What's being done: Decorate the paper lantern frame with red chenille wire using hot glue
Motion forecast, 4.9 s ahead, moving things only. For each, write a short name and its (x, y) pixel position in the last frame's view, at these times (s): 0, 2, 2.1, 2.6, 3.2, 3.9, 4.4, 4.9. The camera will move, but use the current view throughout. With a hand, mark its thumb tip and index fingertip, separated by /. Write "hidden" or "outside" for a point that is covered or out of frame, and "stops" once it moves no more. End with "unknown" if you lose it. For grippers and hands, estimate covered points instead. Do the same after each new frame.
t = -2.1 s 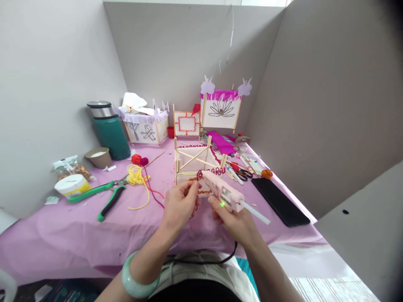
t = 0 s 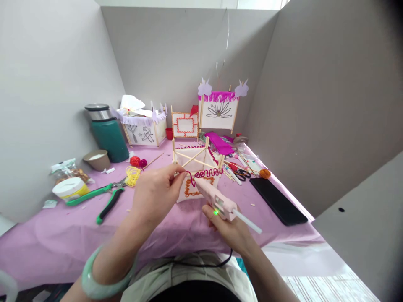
dark red chenille strand: (190, 174) (192, 164) (192, 164) (194, 165) (195, 164) (193, 171) (189, 174) (190, 175)
left hand: (184, 173)/(184, 174) (188, 152)/(189, 156) (188, 152)/(190, 155) (189, 153)/(192, 157) (189, 152)/(193, 156) (185, 169)/(188, 172) (184, 183)/(186, 184) (185, 182)/(186, 182)
right hand: (204, 206)/(209, 218) (198, 208)/(198, 207) (198, 207)/(199, 208) (199, 208)/(202, 209) (198, 207)/(201, 208) (203, 202)/(203, 201) (204, 207)/(206, 208) (199, 205)/(201, 204)

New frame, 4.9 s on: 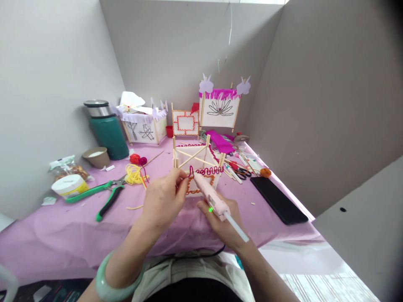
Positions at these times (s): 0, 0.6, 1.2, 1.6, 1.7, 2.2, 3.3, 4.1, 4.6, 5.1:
pink hot glue gun: (212, 196) (213, 200) (211, 201) (209, 198) (210, 196) (216, 190) (219, 199) (217, 192) (222, 196) (231, 205)
dark red chenille strand: (190, 173) (189, 175) (190, 177) (189, 177) (189, 178) (190, 179) (189, 179) (193, 176) (192, 183) (189, 190)
left hand: (185, 180)/(186, 180) (185, 182)/(187, 182) (187, 187)/(192, 186) (186, 187)/(191, 186) (186, 187)/(192, 184) (186, 185)/(190, 183) (186, 185)/(189, 188) (191, 177)/(189, 186) (192, 185)/(188, 194) (184, 205)/(184, 207)
right hand: (200, 203)/(201, 202) (199, 206)/(199, 203) (198, 208)/(200, 208) (196, 205)/(199, 206) (197, 205)/(199, 205) (201, 199)/(204, 213) (203, 205)/(208, 214) (202, 201)/(206, 208) (206, 203)/(210, 213) (216, 209)/(215, 218)

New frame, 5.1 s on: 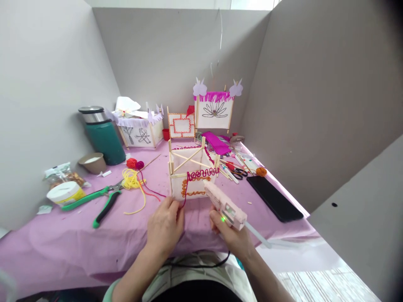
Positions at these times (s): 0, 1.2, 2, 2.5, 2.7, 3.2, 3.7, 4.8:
pink hot glue gun: (226, 206) (205, 198) (203, 198) (206, 199) (211, 203) (206, 200) (208, 202) (203, 199)
dark red chenille strand: (186, 192) (177, 182) (178, 182) (180, 181) (181, 177) (185, 171) stops
left hand: (181, 208)/(181, 210) (172, 183)/(173, 183) (174, 183)/(174, 184) (175, 179)/(176, 180) (178, 174)/(181, 175) (183, 166)/(187, 166) (182, 163)/(187, 162) (183, 163)/(187, 162)
right hand: (211, 210)/(211, 219) (191, 205)/(197, 217) (190, 206)/(196, 218) (193, 206)/(200, 217) (196, 209)/(202, 220) (194, 206)/(199, 218) (194, 209)/(200, 219) (190, 208)/(192, 210)

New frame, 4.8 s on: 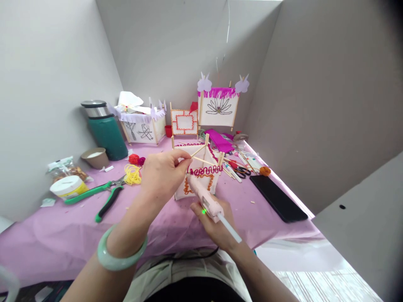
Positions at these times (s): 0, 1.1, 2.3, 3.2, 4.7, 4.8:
dark red chenille strand: (190, 165) (188, 167) (186, 178) (186, 178) (180, 190) (180, 190)
left hand: (187, 159)/(191, 159) (184, 165)/(187, 163) (185, 182)/(187, 181) (186, 182)/(188, 182) (175, 195)/(178, 198) (175, 195)/(178, 197)

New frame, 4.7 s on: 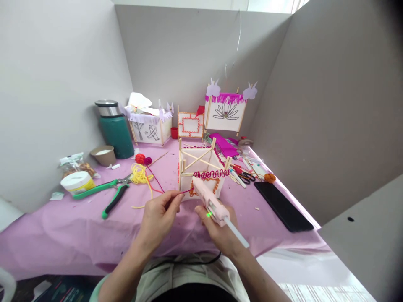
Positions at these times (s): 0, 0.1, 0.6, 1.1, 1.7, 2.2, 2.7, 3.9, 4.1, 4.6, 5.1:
pink hot glue gun: (212, 201) (210, 201) (202, 201) (202, 201) (207, 200) (207, 201) (214, 204) (210, 203) (209, 205) (207, 207) (205, 204)
dark red chenille strand: (186, 191) (186, 192) (185, 193) (185, 192) (185, 192) (186, 190) (185, 182) (190, 171) stops
left hand: (183, 196)/(184, 199) (182, 196)/(184, 198) (183, 197)/(185, 198) (182, 197)/(185, 197) (183, 195)/(186, 197) (182, 195)/(185, 196) (181, 185)/(182, 183) (186, 167)/(188, 168) (187, 168)/(189, 169) stops
right hand: (198, 207)/(204, 217) (197, 207)/(203, 218) (189, 208)/(191, 211) (189, 207)/(191, 211) (194, 206)/(197, 213) (194, 207)/(199, 216) (199, 209)/(207, 222) (197, 209)/(201, 214) (197, 210)/(202, 215) (196, 211)/(201, 217) (194, 208)/(198, 213)

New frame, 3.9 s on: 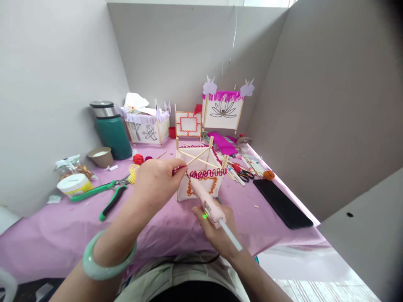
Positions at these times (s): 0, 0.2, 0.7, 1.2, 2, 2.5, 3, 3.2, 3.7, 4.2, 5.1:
dark red chenille strand: (186, 170) (187, 171) (189, 171) (189, 171) (188, 171) (187, 170) (184, 179) stops
left hand: (183, 167)/(185, 168) (184, 167)/(186, 168) (186, 168)/(189, 168) (186, 168)/(189, 169) (185, 169)/(188, 169) (185, 171)/(184, 168) (184, 183)/(182, 186) (186, 185)/(182, 186) (185, 181)/(184, 190) (185, 181)/(188, 186) (185, 181)/(188, 185)
right hand: (195, 208)/(199, 214) (195, 210)/(200, 215) (193, 211)/(199, 217) (192, 208)/(196, 213) (192, 207)/(196, 211) (191, 207)/(195, 210) (192, 211)/(196, 212) (191, 207)/(194, 207) (194, 209)/(198, 213) (190, 209)/(192, 211) (190, 207)/(192, 210)

